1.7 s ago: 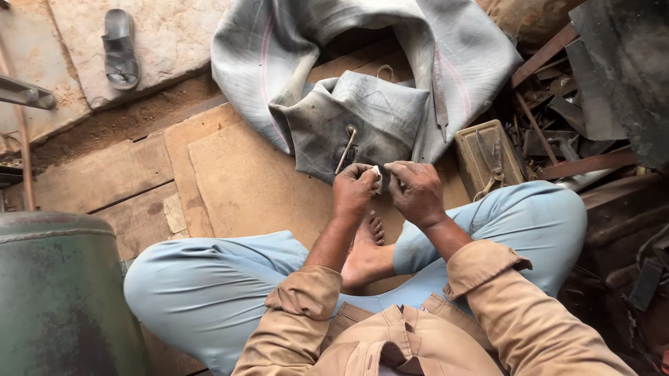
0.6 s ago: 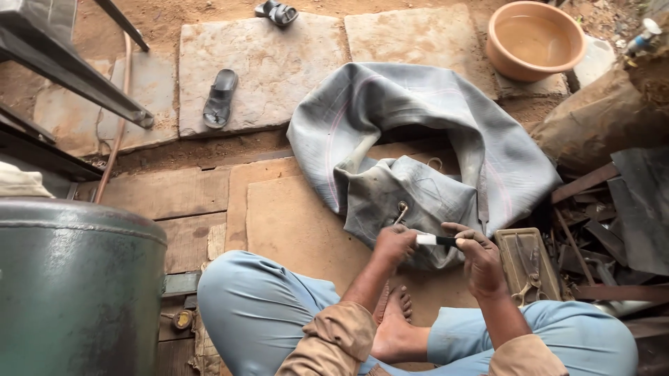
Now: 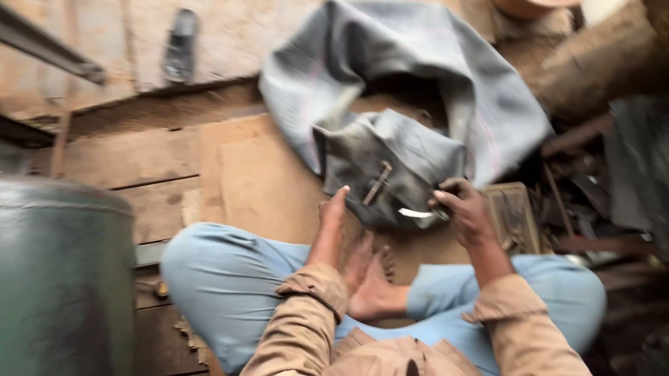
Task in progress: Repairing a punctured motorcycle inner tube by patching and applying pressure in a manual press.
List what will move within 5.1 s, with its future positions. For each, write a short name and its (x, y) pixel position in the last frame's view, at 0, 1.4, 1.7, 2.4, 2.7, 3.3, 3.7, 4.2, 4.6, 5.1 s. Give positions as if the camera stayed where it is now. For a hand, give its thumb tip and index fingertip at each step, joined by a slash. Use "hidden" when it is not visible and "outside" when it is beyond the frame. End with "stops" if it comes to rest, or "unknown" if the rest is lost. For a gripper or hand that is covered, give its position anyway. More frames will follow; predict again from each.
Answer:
grey rubber inner tube: (395, 138) (430, 125) (427, 123) (407, 123) (403, 123) (397, 123) (394, 123) (392, 123) stops
black rubber patch strip with white backing: (423, 213) (415, 177) (410, 173) (404, 175) (398, 178) (390, 172) stops
left hand: (346, 190)/(331, 198) (351, 178)/(374, 176) (348, 176)/(373, 176) (341, 175)/(366, 171) (340, 174)/(364, 172) (339, 173)/(364, 171) (337, 174)/(363, 173) (337, 173)/(365, 172) (336, 173)/(360, 172) (335, 174)/(360, 172)
right hand: (439, 194)/(443, 187) (403, 179)/(417, 170) (397, 176)/(414, 167) (403, 180)/(406, 170) (400, 183)/(393, 178) (391, 180)/(393, 161) (387, 179)/(391, 160) (382, 180)/(389, 158) (387, 180)/(395, 157) (387, 182)/(393, 175)

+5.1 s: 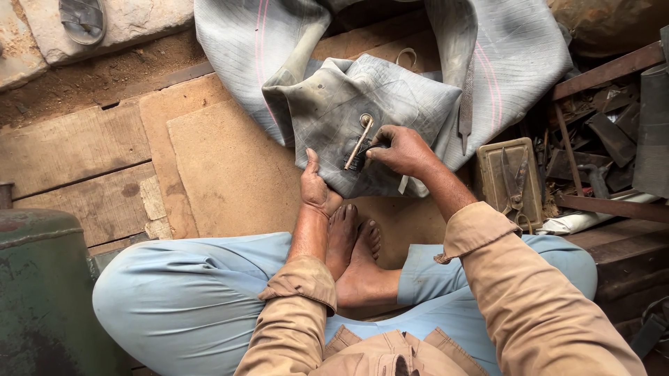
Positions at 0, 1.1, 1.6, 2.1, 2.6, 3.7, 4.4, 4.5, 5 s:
grey rubber inner tube: (369, 88) (371, 87) (373, 88) (373, 88) (375, 89) (390, 91) stops
black rubber patch strip with white backing: (371, 145) (372, 140) (374, 137) (375, 135) (377, 138) (376, 142) (395, 107) (396, 106) (404, 114)
left hand: (307, 147)/(338, 142) (303, 147)/(336, 140) (303, 150)/(330, 142) (304, 150)/(333, 142) (305, 148)/(333, 141) (368, 128)/(371, 114) (376, 123)/(382, 124) (378, 127)/(380, 124) (380, 130)/(377, 119)
right hand: (370, 155)/(377, 146) (372, 148)/(369, 138) (369, 144)/(373, 134) (368, 143)/(375, 137) (371, 147)/(373, 140) (384, 145)/(387, 143) (487, 197)/(499, 189) (497, 207)/(508, 202) (493, 220)/(508, 215)

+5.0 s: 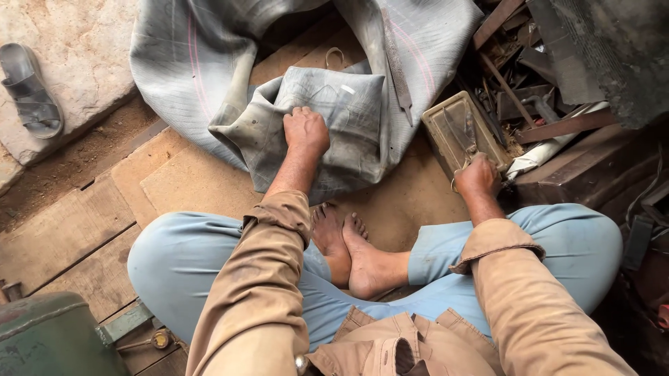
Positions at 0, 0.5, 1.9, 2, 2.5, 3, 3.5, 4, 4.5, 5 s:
black rubber patch strip with white backing: (334, 107) (321, 104) (322, 107) (323, 108) (328, 105) (335, 110) (326, 107) (317, 112) (308, 106) (299, 105)
brass-handled scissors: (470, 149) (474, 151) (470, 149) (471, 147) (475, 149) (455, 157) (365, 166) (351, 161) (346, 158) (333, 154)
left hand: (318, 129)/(313, 120) (322, 135)/(318, 121) (323, 141)/(315, 127) (321, 139)/(315, 126) (323, 138)/(320, 126) (328, 139)/(324, 128) (323, 137)/(319, 126) (324, 142)/(314, 130) (316, 130)/(306, 124) (308, 129)/(296, 121)
right hand: (462, 170)/(474, 161) (425, 154)/(429, 153) (465, 170)/(479, 161) (456, 176)/(477, 163) (461, 181)/(498, 158) (439, 179)/(452, 188) (373, 195)/(388, 172) (357, 185)/(371, 161) (364, 175)/(366, 159) (340, 176)/(354, 153)

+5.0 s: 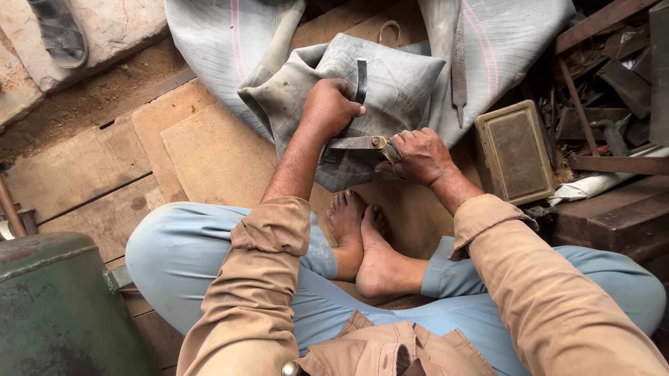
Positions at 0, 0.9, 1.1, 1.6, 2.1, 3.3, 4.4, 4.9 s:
grey rubber inner tube: (350, 69) (350, 69) (350, 69) (350, 69) (350, 69) (350, 69) (350, 69) (360, 79)
black rubber patch strip with white backing: (361, 84) (353, 83) (355, 81) (415, 101) (440, 140) hidden hidden hidden
brass-handled scissors: (377, 143) (378, 141) (386, 151) (452, 190) (435, 188) (435, 188) (435, 188) (445, 181)
long flat metal file: (459, 71) (459, 71) (459, 71) (459, 71) (459, 71) (459, 71) (516, 89) (537, 117)
left hand: (363, 112)/(352, 101) (361, 106)/(350, 99) (365, 102)/(354, 96) (423, 92)/(410, 100) (448, 157)/(446, 153) (366, 69)/(347, 51) (324, 144)/(334, 144) (350, 154)/(356, 145)
right hand: (382, 168)/(402, 147) (383, 159)/(405, 148) (387, 177)/(411, 147) (440, 214)/(458, 217) (482, 182)/(498, 173) (542, 154)/(553, 146) (511, 144)/(535, 144) (436, 191)/(448, 188)

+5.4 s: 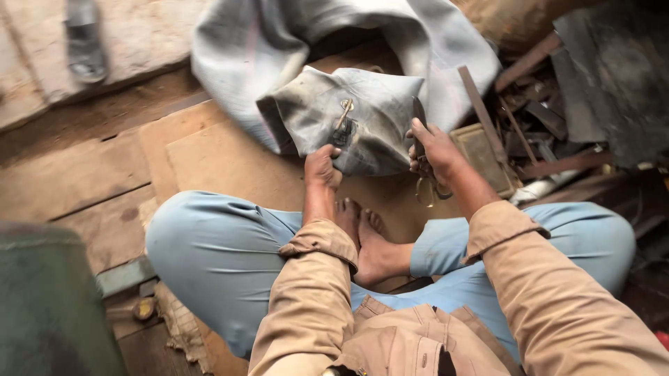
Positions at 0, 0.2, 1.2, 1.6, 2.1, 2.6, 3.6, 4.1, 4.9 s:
grey rubber inner tube: (347, 86) (341, 87) (363, 96) (359, 97) stops
brass-handled scissors: (423, 159) (407, 155) (392, 174) (381, 166) (389, 164) (391, 166) (387, 167) (393, 169) (389, 163)
left hand: (337, 149)/(336, 142) (320, 155)/(320, 142) (304, 158)/(320, 142) (304, 153)/(325, 138) (302, 152)/(321, 141) (305, 152)/(326, 140) (302, 149)/(323, 137) stops
right hand: (415, 122)/(410, 137) (384, 120)/(387, 136) (363, 152)/(368, 159) (365, 149)/(371, 166) (358, 147)/(371, 166) (354, 147)/(370, 168) (361, 145)/(368, 166) (352, 159)/(368, 161) (356, 154)/(367, 163)

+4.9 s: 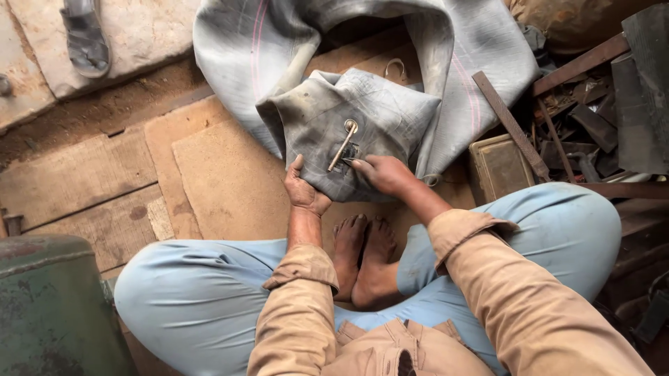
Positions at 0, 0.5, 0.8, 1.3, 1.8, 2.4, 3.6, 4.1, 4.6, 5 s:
brass-handled scissors: (390, 172) (393, 174) (386, 174) (386, 180) (385, 175) (383, 182) (550, 216) (633, 240) (548, 178) (519, 173)
long flat metal file: (510, 124) (510, 124) (510, 124) (510, 124) (510, 124) (510, 124) (506, 134) (562, 158) (559, 142) (559, 142)
left hand: (299, 155)/(322, 141) (298, 154)/(321, 143) (296, 154)/(319, 142) (293, 155)/(315, 144) (297, 156)/(319, 145) (299, 156)/(320, 143) (391, 116)/(377, 108) (414, 101)/(399, 92) (406, 103)/(391, 94) (396, 103)/(380, 93)
right hand: (355, 162)/(366, 171) (351, 164)/(367, 167) (363, 154)/(371, 173) (360, 151)/(369, 176) (351, 155)/(365, 174) (356, 164)/(365, 181) (511, 180)/(528, 179) (576, 203)/(586, 206) (534, 178)/(545, 177) (507, 178)/(521, 167)

